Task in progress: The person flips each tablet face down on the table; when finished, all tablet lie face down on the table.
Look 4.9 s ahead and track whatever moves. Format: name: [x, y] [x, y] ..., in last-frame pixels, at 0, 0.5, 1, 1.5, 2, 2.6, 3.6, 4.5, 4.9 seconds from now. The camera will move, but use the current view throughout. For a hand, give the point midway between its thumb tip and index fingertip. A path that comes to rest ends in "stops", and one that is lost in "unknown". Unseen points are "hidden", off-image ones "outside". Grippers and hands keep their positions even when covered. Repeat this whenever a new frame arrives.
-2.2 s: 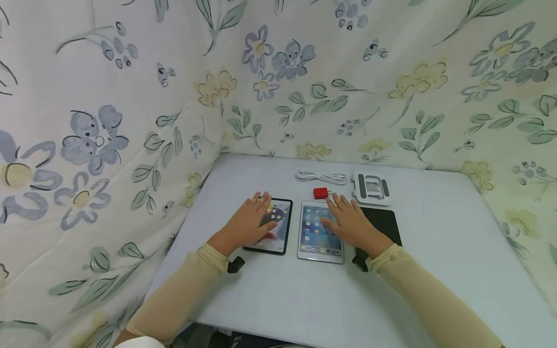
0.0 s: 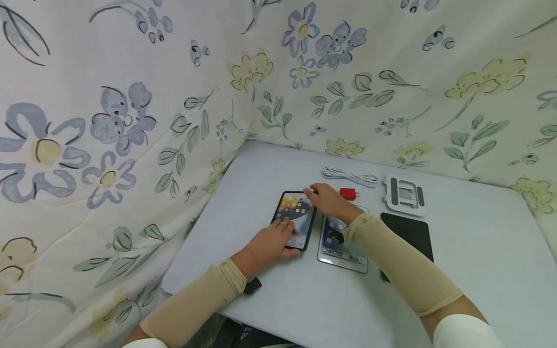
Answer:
gray tablet with black bezel: [292, 220] [295, 208] [281, 212] [268, 210] [267, 211] [279, 214] [285, 217] [285, 221] [285, 221]
left hand: [295, 239] [297, 224] [283, 208] [262, 207] [251, 208] [260, 212] [267, 222] [300, 215] [329, 229]
right hand: [307, 188] [306, 177] [283, 178] [265, 198] [264, 213] [273, 220] [276, 228] [314, 222] [352, 231]

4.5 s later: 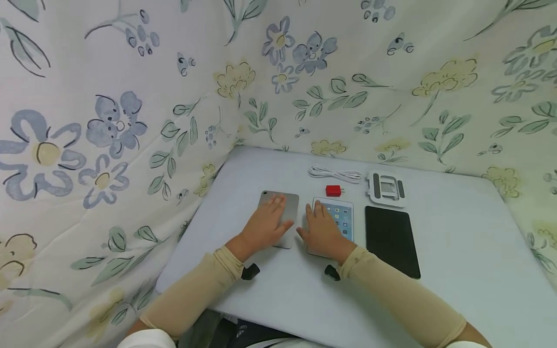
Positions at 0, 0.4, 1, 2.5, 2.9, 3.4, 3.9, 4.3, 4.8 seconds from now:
gold tablet with white bezel: [332, 228] [332, 228] [334, 228] [312, 213] [310, 216] [326, 224] [330, 227] stops
left hand: [288, 210] [317, 222] [319, 233] [310, 207] [296, 215] [312, 228] [316, 230] [315, 231] [320, 221]
right hand: [302, 218] [339, 224] [348, 220] [313, 202] [314, 216] [326, 228] [328, 233] [327, 235] [336, 231]

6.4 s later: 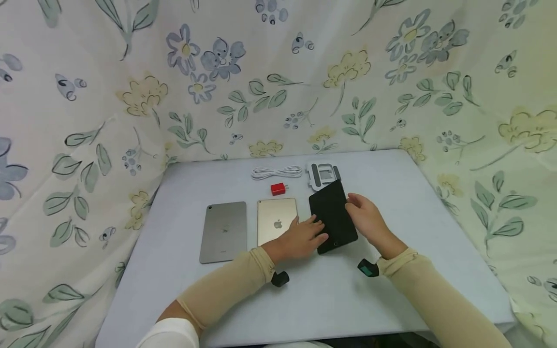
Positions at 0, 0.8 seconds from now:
black tablet: [333, 217] [302, 217]
left hand: [327, 231] [294, 213]
right hand: [348, 198] [306, 215]

